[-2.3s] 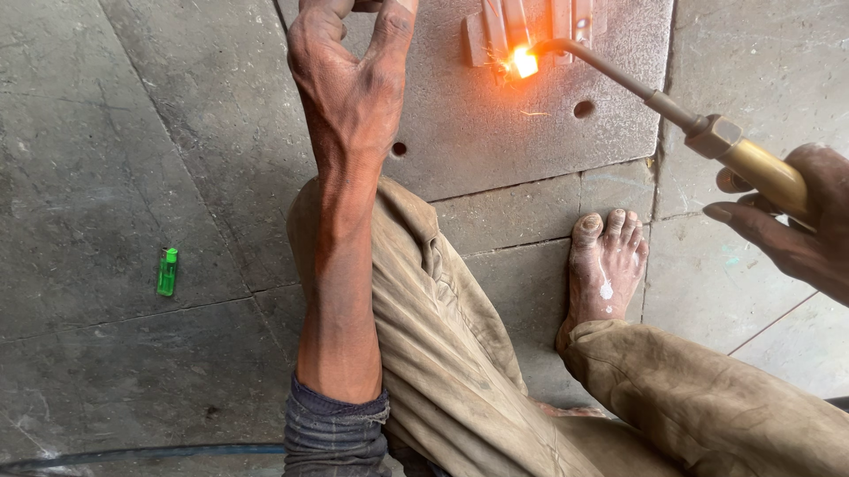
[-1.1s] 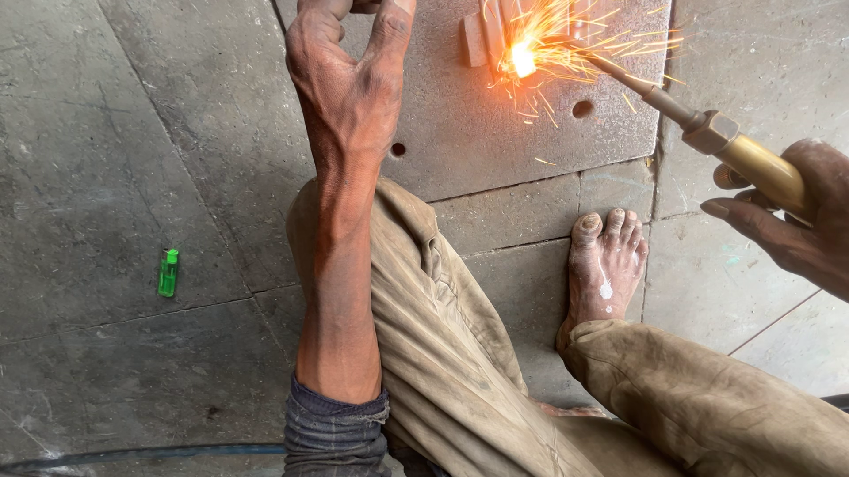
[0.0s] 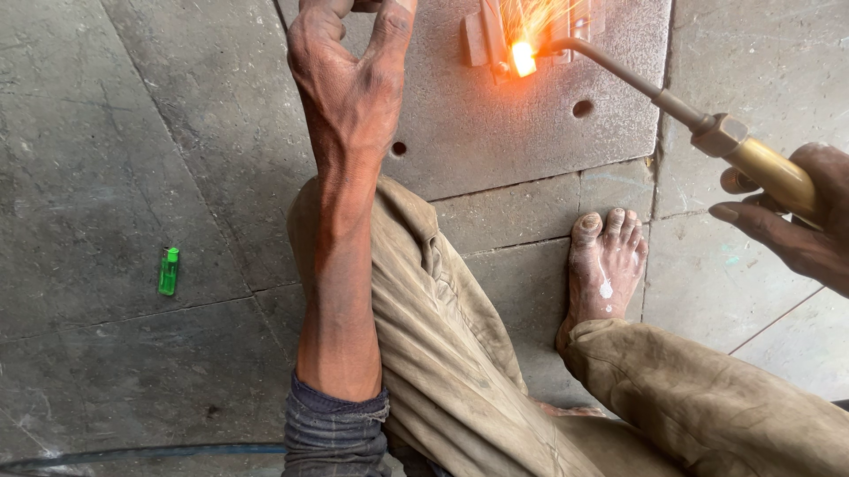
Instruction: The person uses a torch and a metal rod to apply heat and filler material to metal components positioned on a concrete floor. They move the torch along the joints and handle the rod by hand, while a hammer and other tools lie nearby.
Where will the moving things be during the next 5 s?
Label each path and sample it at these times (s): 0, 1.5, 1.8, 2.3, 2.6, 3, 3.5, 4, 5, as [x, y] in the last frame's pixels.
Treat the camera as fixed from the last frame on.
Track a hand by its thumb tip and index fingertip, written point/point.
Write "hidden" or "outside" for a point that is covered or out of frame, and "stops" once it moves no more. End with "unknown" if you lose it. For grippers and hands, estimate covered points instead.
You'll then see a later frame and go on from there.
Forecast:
gas welding torch with brass handle: [720, 136] outside outside outside outside [751, 121] [726, 109] [733, 100] [733, 96]
thin filler rod: hidden hidden hidden [515, 23] [506, 4] outside outside outside outside
steel tweezer blank: [517, 32] [517, 32] [517, 32] [557, 9] outside stops
right hand: [726, 215]/[742, 177] [592, 232]/[601, 204] [590, 222]/[598, 200] [579, 231]/[580, 206] [586, 230]/[583, 194] [742, 216]/[764, 179] [719, 205]/[747, 172] [726, 198]/[750, 162] [723, 195]/[750, 158]

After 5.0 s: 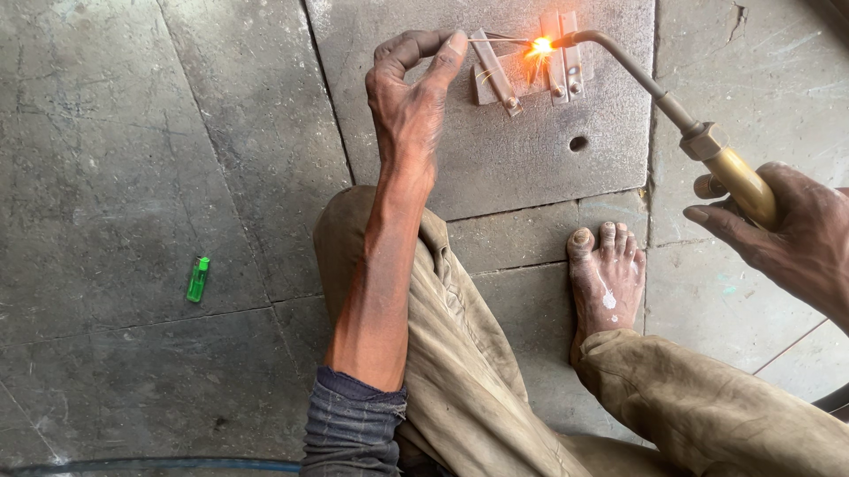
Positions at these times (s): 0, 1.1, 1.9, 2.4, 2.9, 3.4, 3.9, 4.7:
gas welding torch with brass handle: [702, 142] [695, 140] [736, 139] [673, 184] [677, 184] [671, 182] stops
thin filler rod: [496, 40] [488, 33] [445, 3] [418, 38] [466, 48] [478, 78] [460, 48] [442, 54]
steel tweezer blank: [495, 70] [495, 70] [495, 70] [495, 70] [514, 70] stops
left hand: [462, 53]/[454, 48] [452, 47]/[447, 42] [416, 28]/[410, 26] [394, 43]/[390, 45] [442, 47]/[432, 54] [454, 69]/[441, 69] [427, 42]/[419, 56] [394, 54]/[402, 74]
right hand: [701, 225]/[722, 194] [697, 224]/[719, 196] [720, 224]/[740, 196] [689, 260]/[713, 226] [690, 259]/[713, 227] [684, 259]/[708, 228] [685, 260]/[712, 231] [691, 254]/[717, 229]

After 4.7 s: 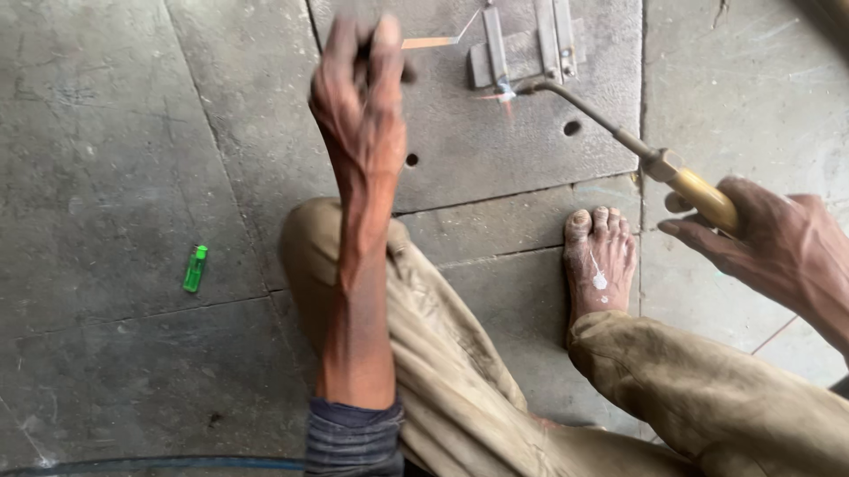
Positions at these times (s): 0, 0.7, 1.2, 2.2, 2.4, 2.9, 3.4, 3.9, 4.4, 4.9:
gas welding torch with brass handle: [659, 166] [681, 161] [670, 163] stops
thin filler rod: [431, 42] [423, 28] [411, 25] [427, 24] [428, 26] [426, 27] [426, 24] [426, 25] [429, 27] [430, 31]
left hand: [383, 43]/[392, 63] [386, 31]/[385, 52] [396, 35]/[392, 45] [394, 32]/[395, 44] [393, 31]/[394, 43] [392, 31]/[395, 45] [392, 31]/[394, 42] [392, 30]/[393, 43] [399, 35]/[390, 35] [398, 38]/[394, 39]

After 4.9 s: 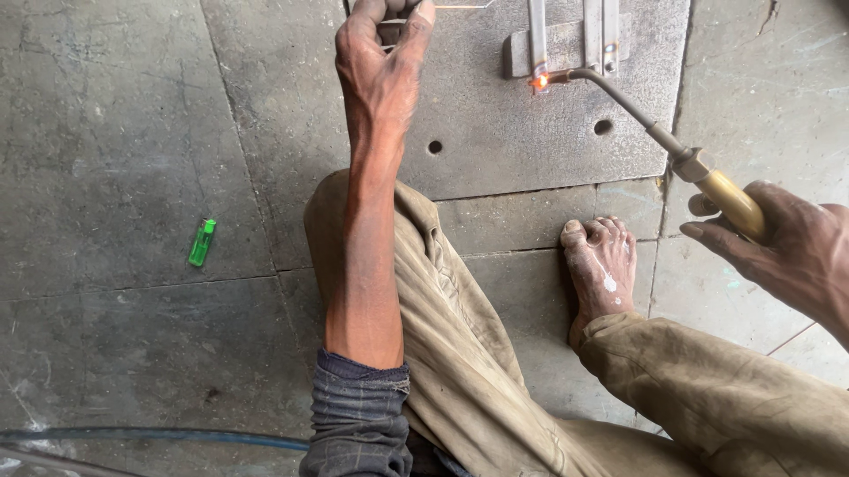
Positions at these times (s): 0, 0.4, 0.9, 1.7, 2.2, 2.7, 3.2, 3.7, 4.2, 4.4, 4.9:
gas welding torch with brass handle: [690, 164] [695, 163] [691, 162] [708, 153] [682, 159] [678, 159] [679, 156] [678, 158] [680, 157] [679, 159] [733, 140]
thin filler rod: [462, 7] [466, 7] [467, 20] [529, 55] [530, 60] [528, 60] [526, 60] [526, 63] [525, 62] [527, 58] [493, 9]
left hand: [428, 11]/[422, 13] [430, 12]/[425, 13] [433, 18]/[431, 22] [509, 57]/[499, 47] [514, 64]/[504, 50] [512, 64]/[501, 52] [511, 62]/[497, 51] [512, 63]/[497, 52] [512, 62]/[497, 53] [509, 57]/[494, 49] [467, 7]/[459, 12]
right hand: [699, 239]/[721, 216] [699, 238]/[721, 214] [697, 237]/[720, 214] [693, 227]/[705, 199] [686, 233]/[697, 201] [684, 232]/[695, 201] [688, 232]/[692, 197] [685, 233]/[692, 200] [690, 234]/[694, 197] [688, 235]/[693, 199] [709, 207]/[709, 194]

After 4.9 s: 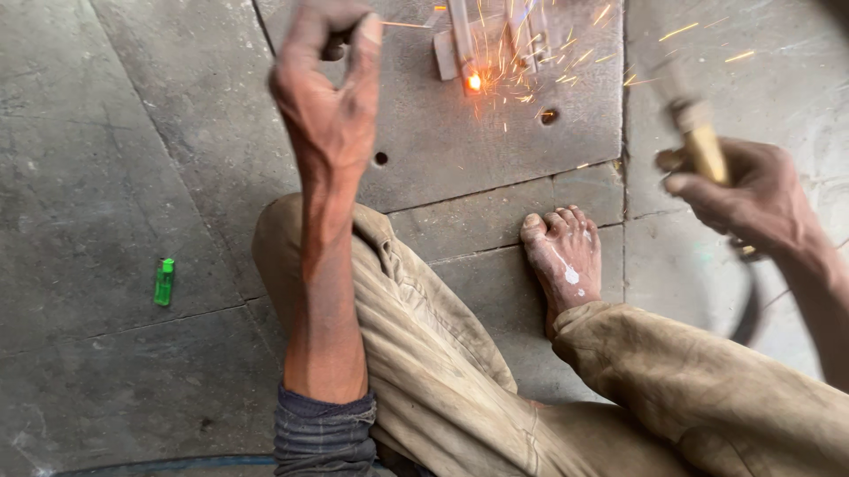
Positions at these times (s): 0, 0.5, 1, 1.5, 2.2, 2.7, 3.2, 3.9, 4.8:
gas welding torch with brass handle: [687, 114] [616, 173] [611, 172] stops
thin filler rod: [406, 25] [451, 66] [455, 70] [456, 72] [451, 67] stops
left hand: [377, 28]/[372, 32] [425, 65]/[408, 63] [435, 76]/[419, 65] [433, 74]/[418, 65] [433, 69]/[413, 61] [433, 73]/[415, 62] [433, 70]/[413, 62] [435, 75]/[416, 66] [424, 64]/[403, 65]
right hand: [668, 187]/[671, 170] [618, 242]/[629, 215] [614, 241]/[622, 212] stops

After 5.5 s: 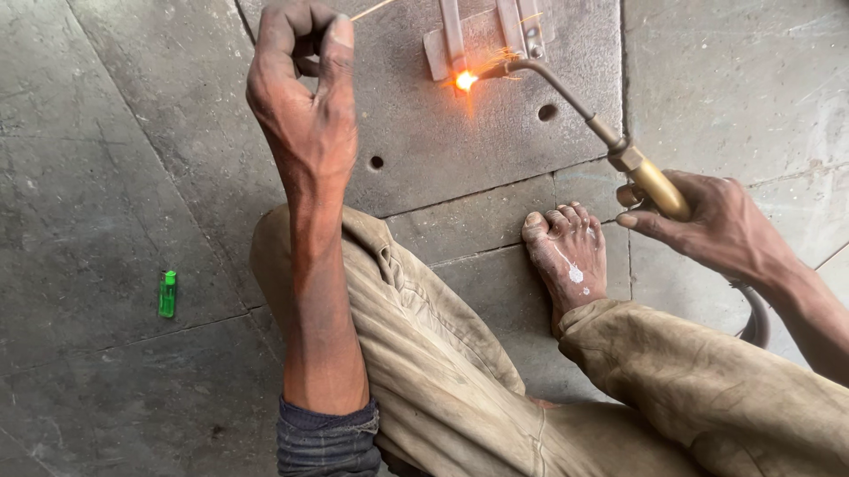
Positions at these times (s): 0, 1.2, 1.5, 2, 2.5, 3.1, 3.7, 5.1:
gas welding torch with brass handle: [626, 156] [622, 154] [698, 111] [622, 168] stops
thin filler rod: [371, 9] [356, 12] [386, 54] [459, 118] [457, 113] stops
left hand: [337, 28]/[333, 44] [338, 30]/[334, 42] [367, 94]/[356, 93] [449, 142]/[434, 139] [444, 137]/[435, 133] stops
right hand: [629, 224]/[643, 194] [620, 226]/[637, 199] [682, 192]/[680, 176] [628, 238]/[636, 208] [627, 238]/[637, 210] [624, 237]/[631, 210] [626, 239]/[635, 212] [628, 240]/[641, 212]

